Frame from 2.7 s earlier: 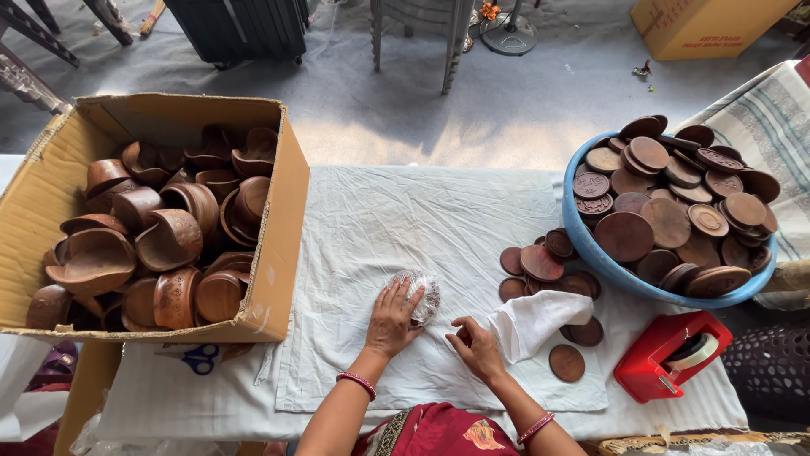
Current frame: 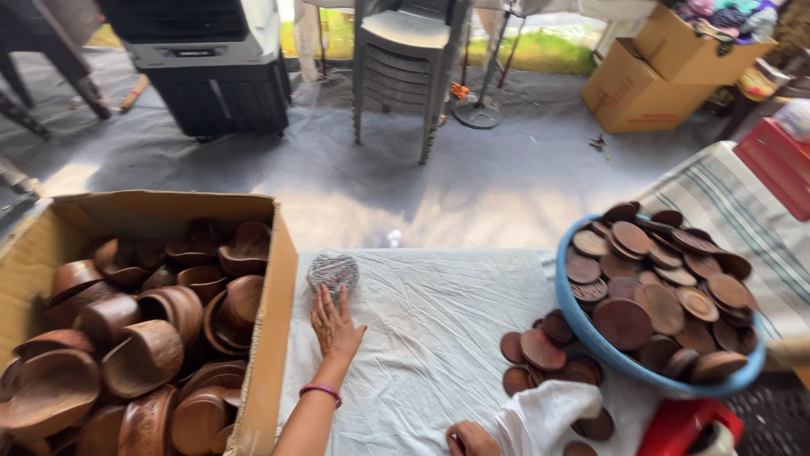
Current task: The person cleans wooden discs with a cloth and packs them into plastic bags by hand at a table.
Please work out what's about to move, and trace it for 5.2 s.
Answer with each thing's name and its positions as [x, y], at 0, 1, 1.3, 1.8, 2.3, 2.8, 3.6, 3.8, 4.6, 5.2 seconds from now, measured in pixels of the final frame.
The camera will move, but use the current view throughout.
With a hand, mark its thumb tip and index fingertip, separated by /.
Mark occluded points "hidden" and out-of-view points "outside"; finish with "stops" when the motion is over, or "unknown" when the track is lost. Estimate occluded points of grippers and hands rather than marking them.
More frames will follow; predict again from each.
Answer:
white wiping cloth: [544, 415] [530, 407] [516, 406] [480, 416] [417, 407] [406, 417] [424, 419] [424, 418] [436, 401] [429, 371]
round wooden coaster holder: [143, 358] [143, 358] [132, 354] [409, 389] [407, 422] [405, 453] [405, 436] hidden hidden [427, 423]
left hand: [367, 327]/[339, 284] [229, 408]/[193, 389] [196, 341]/[159, 334] [373, 378]/[373, 358] [376, 413]/[403, 409] [361, 427]/[403, 412] [366, 421]/[393, 405] [375, 415]/[406, 401] [240, 360]/[197, 318] [407, 385]/[414, 374]
right hand: [448, 438]/[450, 433] [565, 400]/[561, 386] [529, 405]/[532, 386] [500, 416]/[487, 406] outside/[387, 423] outside/[395, 439] outside/[410, 434] outside/[405, 435] [437, 430]/[427, 404] [435, 393]/[425, 362]

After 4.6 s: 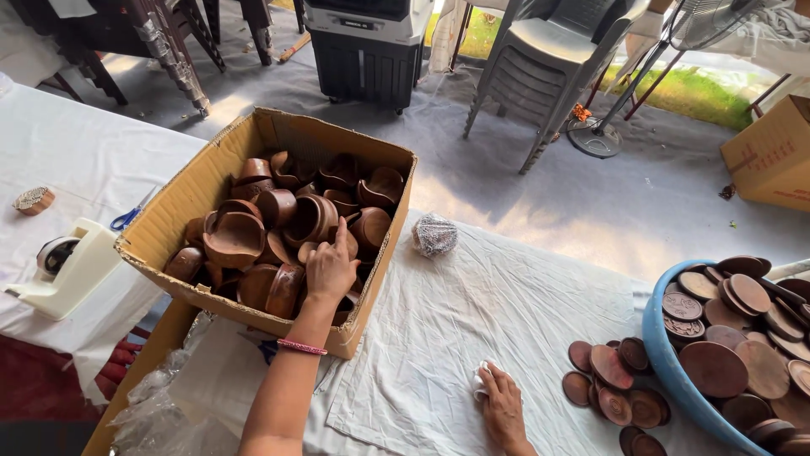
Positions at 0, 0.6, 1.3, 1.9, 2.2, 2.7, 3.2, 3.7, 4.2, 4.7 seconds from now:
white wiping cloth: [485, 380] [495, 347] [482, 373] [476, 354] [470, 359] [486, 356] [501, 357] [481, 337] [492, 386] [504, 359]
round wooden coaster holder: hidden [482, 381] [460, 378] [464, 379] [465, 380] [469, 381] [474, 380] [474, 378] [478, 359] [480, 368]
left hand: [358, 265]/[341, 221] [474, 343]/[482, 338] [440, 352]/[453, 349] [429, 368]/[422, 349] [390, 421]/[385, 374] [462, 363]/[452, 358] [466, 355]/[479, 361] [471, 353]/[476, 368] [497, 370]/[489, 361] [464, 342]/[469, 349]
right hand: [484, 396]/[482, 371] [501, 354]/[500, 325] [476, 394]/[485, 368] [462, 375]/[476, 352] [459, 384]/[465, 372] [473, 381]/[478, 362] [491, 375]/[498, 352] [486, 344]/[481, 341] [517, 373]/[489, 357] [503, 348]/[499, 366]

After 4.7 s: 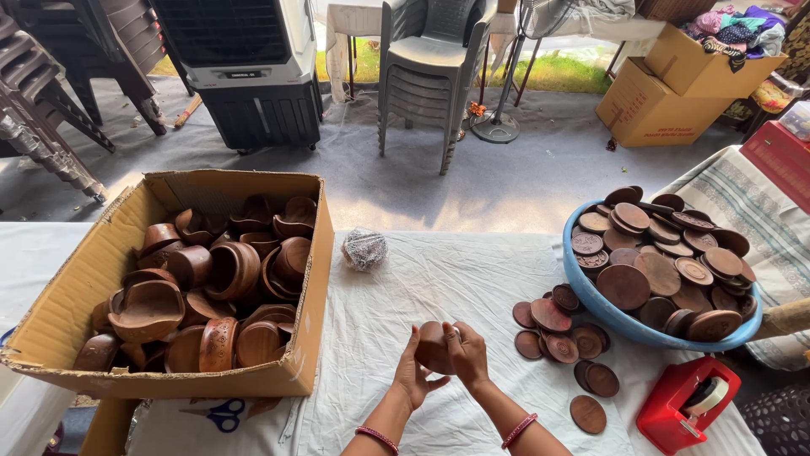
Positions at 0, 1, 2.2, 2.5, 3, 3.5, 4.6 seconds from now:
white wiping cloth: [452, 332] [423, 348] [427, 346] [430, 334] [430, 345] [430, 339] [430, 358]
left hand: [413, 329]/[422, 335] [411, 345]/[407, 318] stops
right hand: [448, 323]/[451, 340] [428, 348]/[425, 338] [426, 347]/[420, 337] [424, 351]/[417, 341] [428, 354]/[422, 338] [424, 353]/[420, 338] [431, 360]/[424, 351]

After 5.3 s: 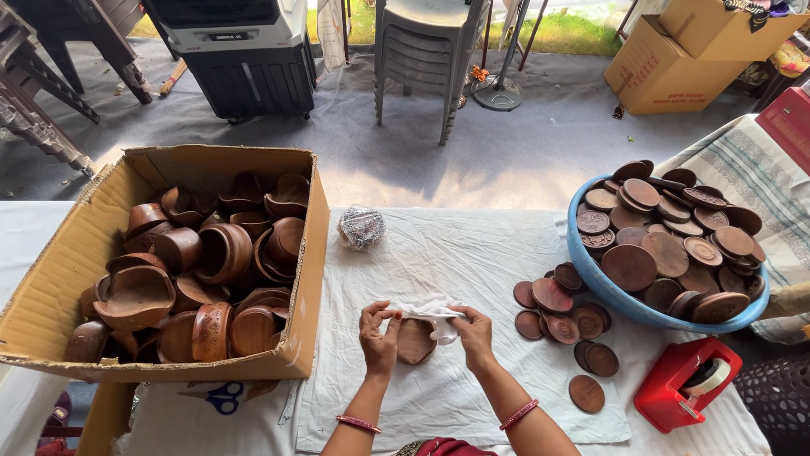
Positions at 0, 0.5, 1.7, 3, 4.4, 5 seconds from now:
white wiping cloth: [430, 314] [443, 301] [435, 321] [398, 336] [401, 341] [426, 348]
left hand: [408, 316]/[405, 316] [406, 314]/[411, 310] [424, 313]/[422, 306] [280, 420]/[281, 414] [390, 325]/[408, 316] [390, 320]/[426, 320]
right hand: [448, 317]/[444, 308] [462, 300]/[462, 290] [428, 325]/[430, 316] [402, 362]/[405, 336] [407, 365]/[409, 350] [422, 364]/[420, 350]

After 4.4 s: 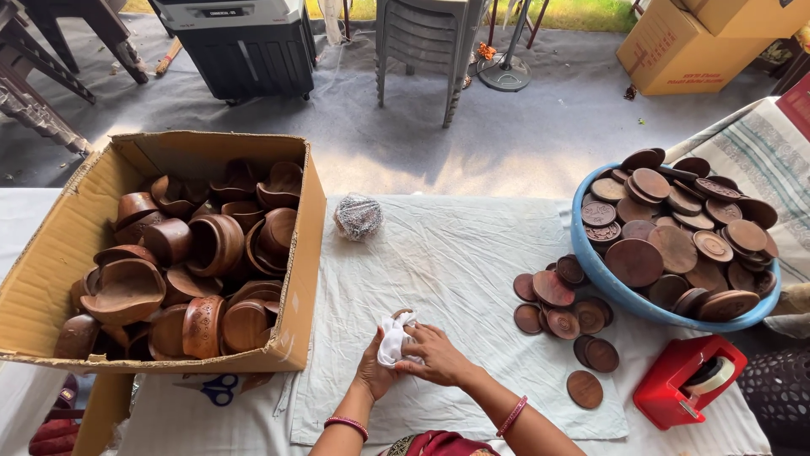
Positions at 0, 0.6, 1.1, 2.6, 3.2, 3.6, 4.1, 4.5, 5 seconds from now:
white wiping cloth: [394, 338] [420, 346] [428, 343] [436, 366] [423, 355] [448, 313] [418, 322] [402, 308] [413, 327]
round wooden coaster holder: [397, 339] [416, 339] [413, 341] [423, 346] [410, 335] stops
left hand: [383, 322]/[402, 312] [382, 317]/[420, 317] [396, 332]/[410, 308] [422, 342]/[418, 310] [386, 314]/[402, 303] [385, 313]/[407, 317] stops
right hand: [400, 363]/[403, 347] [415, 362]/[413, 348] [424, 336]/[419, 335] [425, 341]/[421, 339] [423, 323]/[409, 329] [444, 300]/[445, 308] [411, 318]/[415, 300] [386, 321]/[392, 304] [403, 342]/[404, 313]

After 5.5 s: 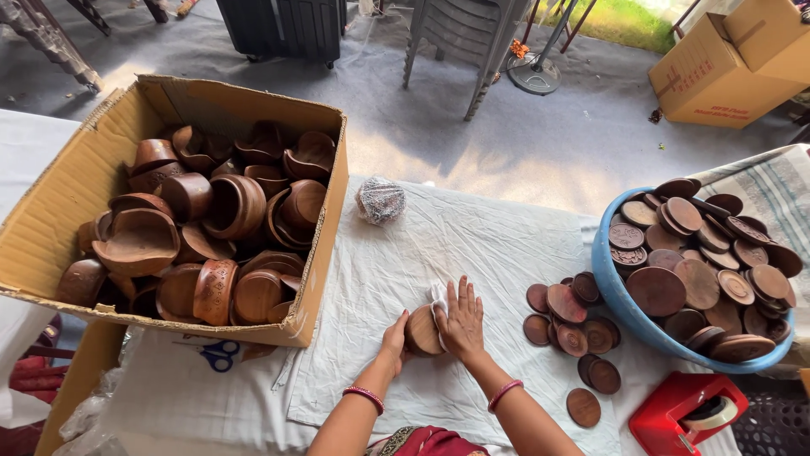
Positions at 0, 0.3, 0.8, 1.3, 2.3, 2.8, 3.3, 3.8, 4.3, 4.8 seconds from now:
white wiping cloth: [439, 303] [421, 310] [417, 332] [416, 319] [433, 332] [431, 299] [432, 294] [428, 289] [415, 286] [424, 277]
round wooden coaster holder: [424, 331] [413, 338] [418, 344] [420, 338] [424, 330] [420, 323] [414, 291] [414, 306] [407, 307] [413, 309]
left hand: [405, 309]/[418, 318] [402, 311]/[418, 320] [386, 305]/[425, 317] [386, 305]/[423, 319] [408, 309]/[424, 313] [394, 301]/[414, 307] [379, 268]/[414, 276] [394, 283]/[412, 289] [393, 280]/[407, 290] [394, 277]/[412, 281]
right hand: [434, 309]/[448, 282] [405, 335]/[408, 311] [431, 375]/[418, 363] [408, 320]/[412, 312] [427, 334]/[434, 306] [424, 296]/[428, 290] [423, 288]/[434, 262] [421, 283]/[427, 265] [405, 281]/[417, 250] [401, 283]/[402, 268]

